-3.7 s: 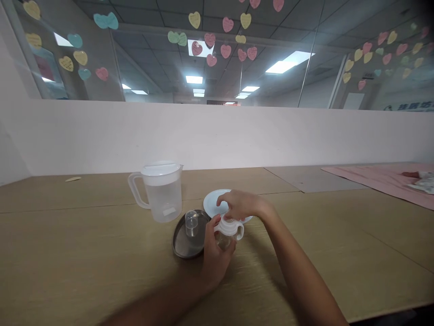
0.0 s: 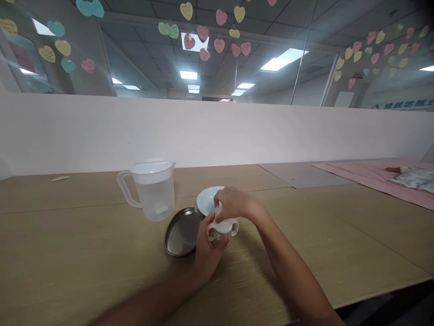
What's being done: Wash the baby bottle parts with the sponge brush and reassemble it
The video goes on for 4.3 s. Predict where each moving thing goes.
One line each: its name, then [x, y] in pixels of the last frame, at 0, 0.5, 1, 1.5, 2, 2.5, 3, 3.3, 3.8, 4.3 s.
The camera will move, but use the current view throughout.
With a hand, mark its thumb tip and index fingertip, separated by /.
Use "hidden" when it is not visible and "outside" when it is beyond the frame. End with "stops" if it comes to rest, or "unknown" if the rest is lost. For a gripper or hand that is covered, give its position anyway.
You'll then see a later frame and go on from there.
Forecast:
clear bottle cap: [219, 211] [220, 213] [220, 212] [223, 210] [224, 207] [232, 193] hidden hidden hidden hidden
right hand: [218, 222]/[217, 208] [220, 221]/[217, 211] [221, 224]/[214, 210] [219, 224]/[214, 210] [222, 216]/[213, 200] [233, 191]/[234, 186] [217, 198]/[225, 207] [216, 227]/[223, 217] [222, 220]/[217, 211] [230, 210]/[219, 211]

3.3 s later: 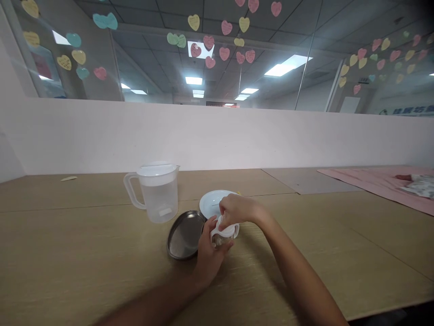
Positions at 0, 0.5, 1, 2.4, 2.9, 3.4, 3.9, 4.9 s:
white screw collar ring: [226, 226] [227, 224] [228, 222] [242, 171] [243, 174] [216, 182] [215, 186] hidden
silicone bottle nipple: [228, 216] [229, 216] [229, 214] [247, 165] [247, 169] [220, 178] hidden hidden
weighted bottle straw: hidden hidden hidden [230, 190] [228, 213] hidden hidden hidden
left hand: [231, 240]/[218, 218] [232, 241]/[220, 218] [232, 241]/[219, 218] [230, 194]/[232, 195] [226, 212]/[228, 211] [223, 188]/[223, 175] [225, 191]/[220, 175] [219, 210]/[217, 202]
right hand: [219, 230]/[226, 221] [225, 224]/[220, 215] [234, 213]/[223, 214] [252, 163]/[250, 161] [250, 167]/[247, 165] [212, 181]/[211, 170] [216, 173]/[211, 182] [238, 207]/[232, 199]

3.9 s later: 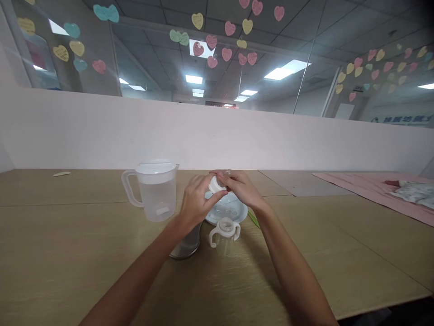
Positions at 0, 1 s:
left hand: [226, 191]/[220, 175] [217, 210]/[216, 202]
right hand: [217, 173]/[212, 181] [236, 208]/[230, 200]

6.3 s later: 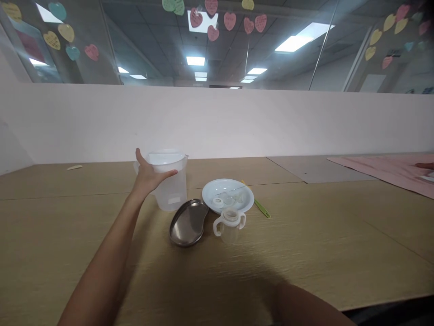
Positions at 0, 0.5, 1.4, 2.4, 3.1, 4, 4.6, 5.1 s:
weighted bottle straw: hidden hidden hidden [223, 168] [220, 165] [218, 164] [210, 166] [185, 211]
yellow sponge brush with green handle: [257, 203] [257, 203] [262, 191] [251, 177] [244, 183] [248, 183] [245, 187] [245, 186]
left hand: [176, 173]/[137, 149] [228, 188]/[232, 181] [233, 203]/[231, 207] [224, 167]/[225, 170] [223, 165]/[221, 163] [221, 161]/[217, 159] [213, 165]/[209, 162] [191, 201]/[193, 191]

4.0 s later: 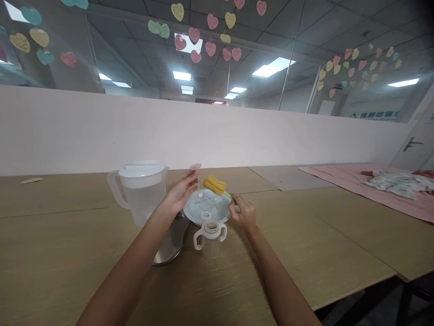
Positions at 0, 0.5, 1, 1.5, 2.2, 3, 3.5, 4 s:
weighted bottle straw: [197, 177] [190, 179] [164, 227] hidden hidden hidden hidden hidden
left hand: [200, 174]/[196, 172] [193, 178]/[189, 175] [170, 216]/[172, 205] unknown
right hand: [234, 202]/[230, 196] [231, 205]/[227, 202] [232, 205]/[229, 203] [232, 206]/[228, 202] [236, 203]/[230, 198] [233, 205]/[225, 199] [243, 200]/[237, 194] [238, 206]/[231, 198]

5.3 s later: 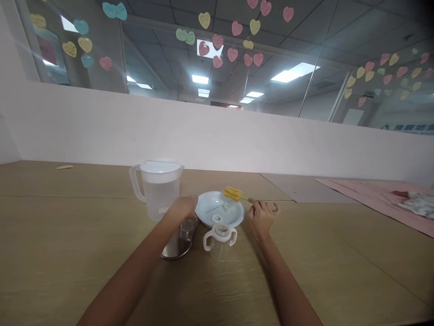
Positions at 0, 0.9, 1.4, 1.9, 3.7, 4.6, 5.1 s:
silicone bottle nipple: [225, 207] hidden hidden [225, 194] [221, 188] [182, 222] [182, 232]
yellow sponge brush with green handle: [245, 198] [245, 201] [245, 201] [243, 204] hidden [245, 204] [241, 207]

